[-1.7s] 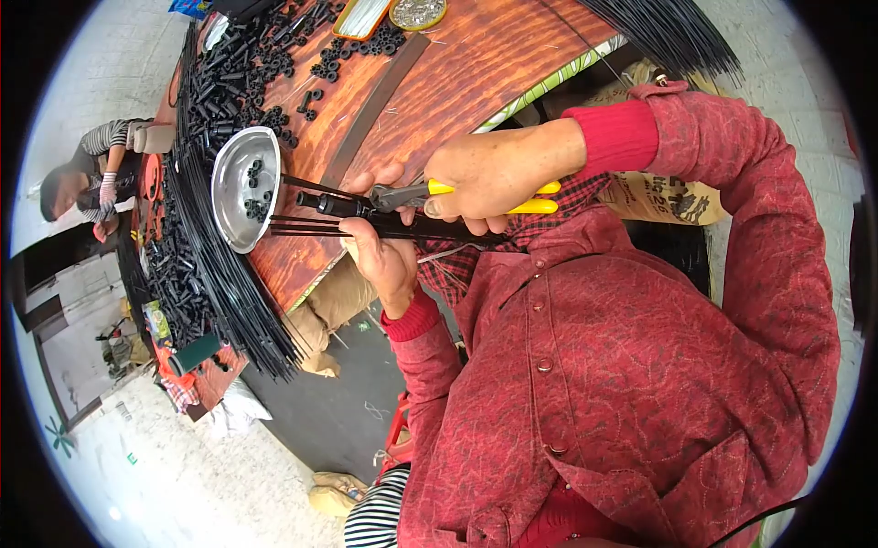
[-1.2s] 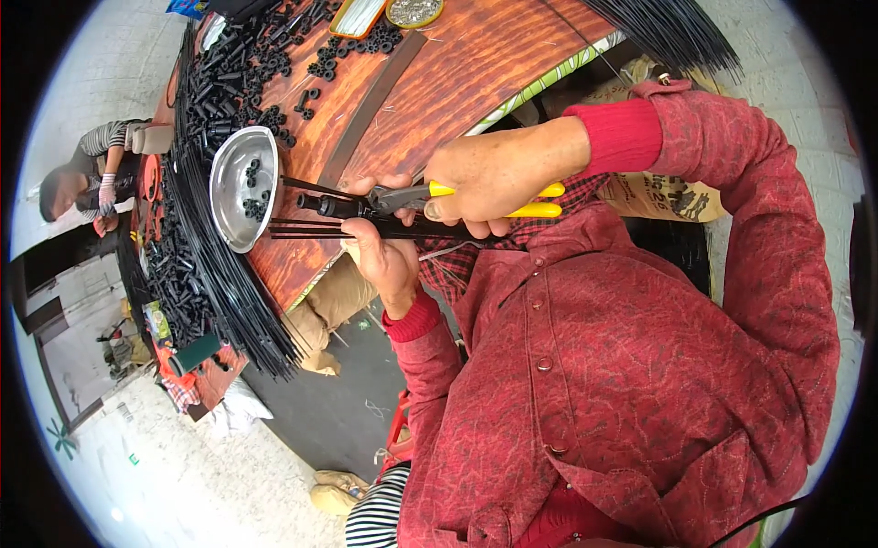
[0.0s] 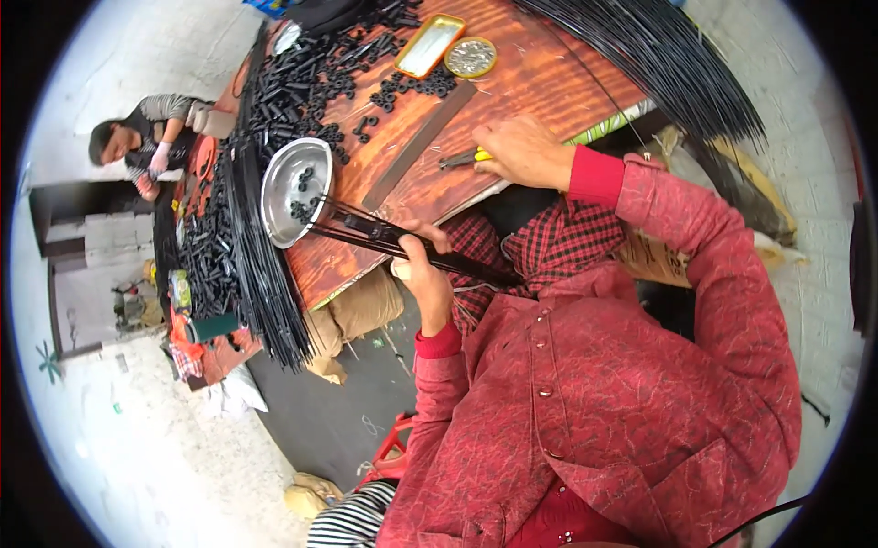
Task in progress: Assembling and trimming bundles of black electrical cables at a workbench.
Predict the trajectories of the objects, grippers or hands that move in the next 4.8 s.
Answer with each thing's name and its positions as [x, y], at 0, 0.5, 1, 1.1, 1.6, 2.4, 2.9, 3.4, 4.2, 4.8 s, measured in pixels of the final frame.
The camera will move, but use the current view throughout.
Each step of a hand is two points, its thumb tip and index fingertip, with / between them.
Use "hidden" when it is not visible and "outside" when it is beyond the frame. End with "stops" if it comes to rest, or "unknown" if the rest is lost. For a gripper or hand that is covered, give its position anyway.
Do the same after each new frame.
yellow-handled pliers: [480, 156] [489, 136] stops
bundle of thin black rods: [398, 242] [310, 314] [311, 379] [316, 380] [371, 374] [560, 312] [466, 212] [420, 246] [389, 247] [406, 261]
left hand: [403, 234]/[414, 223] [282, 322]/[312, 283] [208, 406]/[224, 383] [209, 417]/[221, 400] [289, 422]/[301, 413] [424, 311]/[440, 307] [504, 278]/[508, 268] [398, 293]/[401, 277] [326, 228]/[341, 212] [315, 234]/[336, 202]
right hand: [484, 168]/[492, 145] [500, 245]/[497, 240] [508, 319]/[505, 301] [507, 298]/[505, 282] [514, 280]/[509, 267] [570, 373]/[528, 326] [450, 278]/[491, 294] [426, 287]/[462, 300] [413, 274]/[444, 279] [386, 234]/[385, 215]

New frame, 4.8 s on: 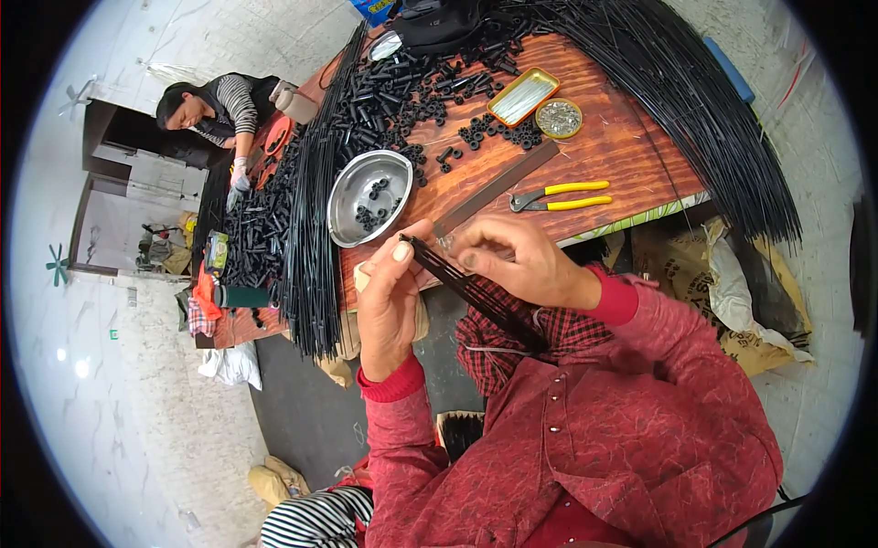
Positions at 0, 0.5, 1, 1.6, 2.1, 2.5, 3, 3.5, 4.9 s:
bundle of thin black rods: [473, 295] [482, 301] [484, 306] [486, 304] [481, 314] [478, 308] [480, 314] [493, 323] [467, 325]
left hand: [399, 248]/[422, 224] [417, 253]/[438, 224] [422, 260]/[419, 220] [454, 266]/[429, 224] [440, 270]/[426, 255] [431, 276]/[426, 261] [439, 279]/[435, 268] [435, 275]/[428, 265] [455, 324]/[426, 318]
right hand: [461, 265]/[462, 248] [452, 253]/[452, 251] [452, 217]/[451, 205] [459, 255]/[454, 242] [445, 257]/[443, 257] [443, 246]/[435, 254] [450, 271]/[445, 269] [449, 287]/[448, 274] [452, 331]/[452, 311]

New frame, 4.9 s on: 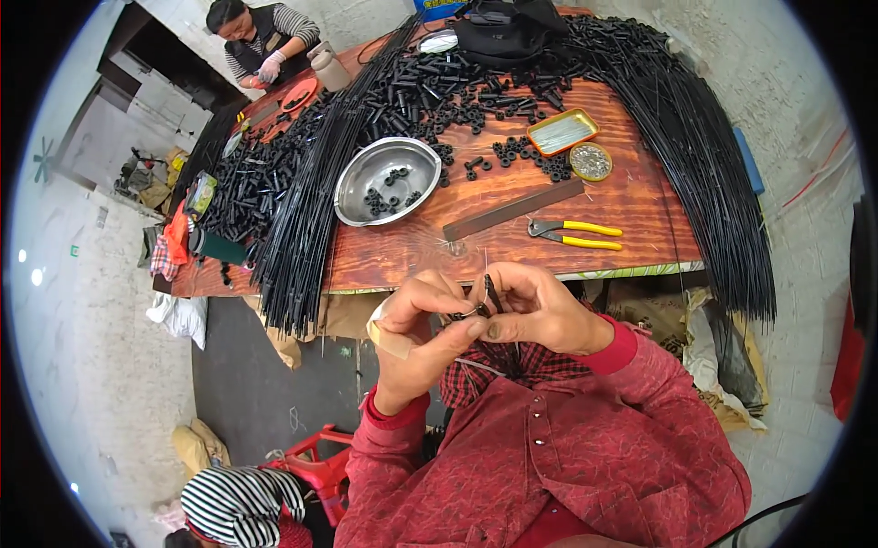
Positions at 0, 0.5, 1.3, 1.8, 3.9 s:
bundle of thin black rods: [497, 329] [486, 317] [493, 308] [481, 297] [483, 310]
round black plastic cap: hidden hidden hidden [441, 220] [463, 244]
left hand: [483, 325]/[458, 313] [447, 287]/[444, 255] [409, 202]/[409, 190] [426, 214]/[439, 205] [462, 264]/[463, 226]
right hand: [483, 332]/[480, 313] [481, 319]/[485, 294] [486, 303]/[482, 280] [463, 272]/[459, 257] [471, 275]/[457, 258]

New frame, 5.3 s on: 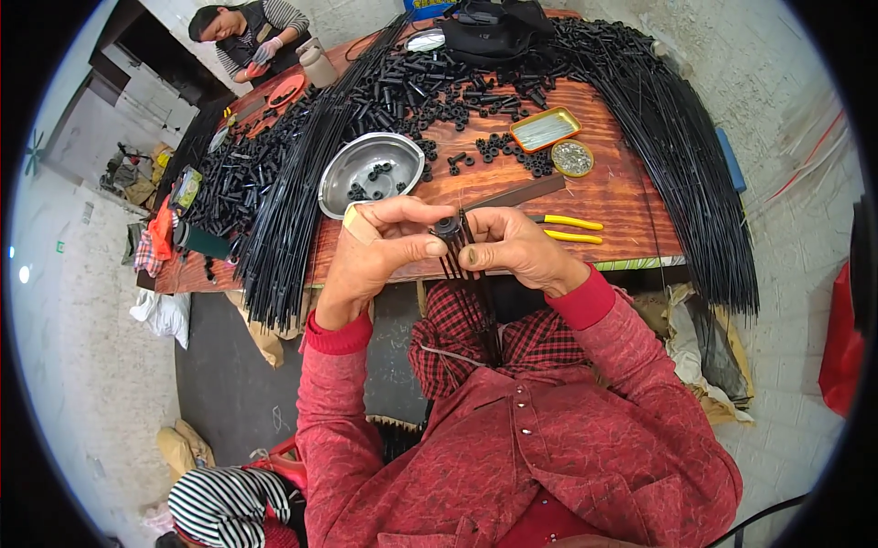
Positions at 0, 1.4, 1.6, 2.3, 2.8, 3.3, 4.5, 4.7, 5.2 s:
round black plastic cap: [446, 226] [413, 213] [409, 212] [403, 234] [410, 233] [409, 230] [401, 222] stops
left hand: [439, 247]/[444, 211] [427, 229]/[417, 199] [421, 230]/[416, 199] [409, 255]/[411, 216] [415, 253]/[408, 215] [415, 251]/[406, 217] [417, 237]/[409, 198] [413, 238]/[405, 201] [414, 231]/[415, 197]
right hand: [462, 255]/[450, 244] [421, 244]/[432, 236] [421, 248]/[431, 243] [438, 259]/[448, 248] [443, 241]/[446, 221] [453, 236]/[443, 230] [421, 251]/[434, 251] [417, 253]/[430, 257] [418, 255]/[444, 257]

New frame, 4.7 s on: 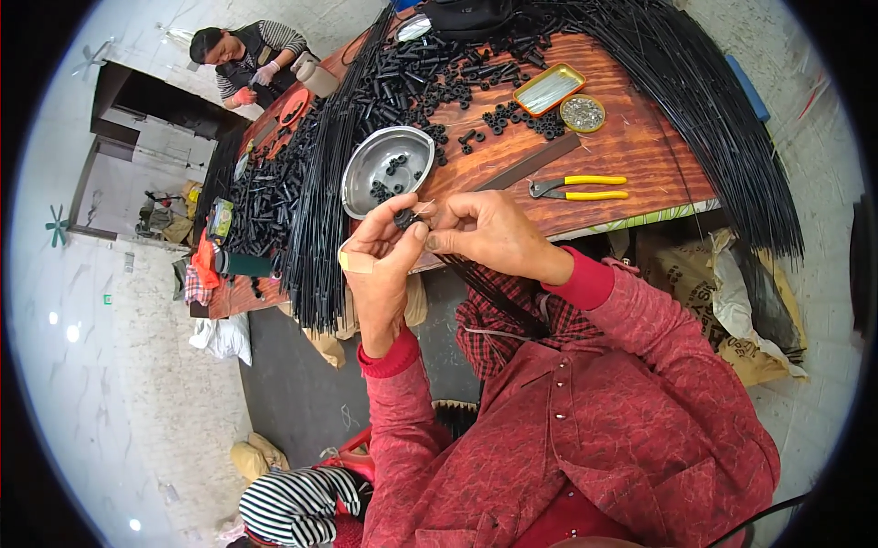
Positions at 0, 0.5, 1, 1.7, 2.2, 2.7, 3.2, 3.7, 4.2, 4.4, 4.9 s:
yellow-handled pliers: [578, 188] [578, 188] [578, 188] [578, 188] [578, 188] [578, 188] [578, 188] [578, 188] [578, 188] [569, 188] [556, 213]
bundle of thin black rods: [480, 282] [483, 281] [475, 277] [467, 270] [463, 271] [471, 271] [476, 274] [480, 272] [477, 274] [477, 272] [480, 282]
round black plastic cap: [405, 219] [408, 215] [413, 221] [399, 203] [403, 202] [415, 202] [426, 205] [426, 203] [411, 209] [408, 205] [422, 210]
left hand: [423, 227]/[410, 192] [422, 220]/[418, 187] [433, 231]/[415, 194] [403, 219]/[404, 183] [419, 209]/[414, 181] [428, 206]/[429, 179] [446, 210]/[444, 180] [444, 209]/[446, 185] [431, 213]/[433, 193] [411, 210]/[430, 187] [423, 220]/[447, 188]
right hand: [430, 241]/[445, 242] [433, 242]/[461, 239] [445, 261]/[442, 231] [448, 239]/[452, 224] [450, 228]/[455, 213] [441, 204]/[452, 191] [460, 192]/[440, 194] [460, 195]/[449, 206] [541, 156]/[541, 147] [581, 198]/[586, 183] [549, 204]/[560, 221]

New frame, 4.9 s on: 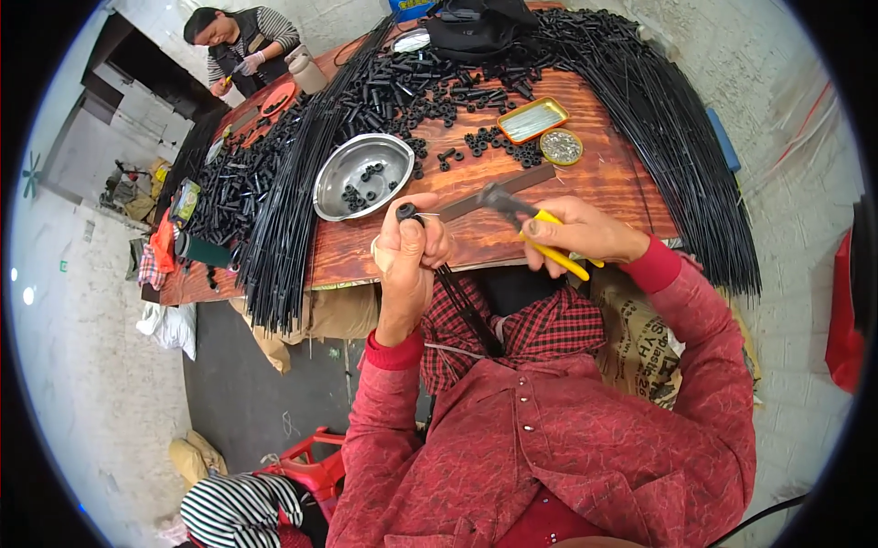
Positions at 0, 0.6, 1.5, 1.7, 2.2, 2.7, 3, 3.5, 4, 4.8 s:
yellow-handled pliers: [539, 230] [490, 245] [494, 257] [477, 226] [467, 232] [487, 228] [508, 238] [520, 250] [515, 253] [490, 254]
round black plastic cap: [407, 212] [415, 224] [426, 221] [410, 221] [413, 223] [424, 219] [428, 216] [428, 223] [426, 227] [413, 229]
left hand: [409, 221]/[433, 196] [418, 236]/[443, 203] [426, 226]/[446, 199] [417, 229]/[436, 202] [420, 232]/[440, 198] [427, 227]/[448, 195] [433, 222]/[455, 193] [424, 231]/[459, 199] [425, 236]/[455, 198] [406, 237]/[443, 210]
right hand: [528, 225]/[534, 242] [504, 245]/[515, 244] [497, 224]/[521, 286] [510, 253]/[516, 213] [518, 253]/[525, 206] [523, 266]/[534, 232] [525, 239]/[527, 272] [527, 258]/[525, 276] [527, 253]/[512, 266] [496, 259]/[505, 289]

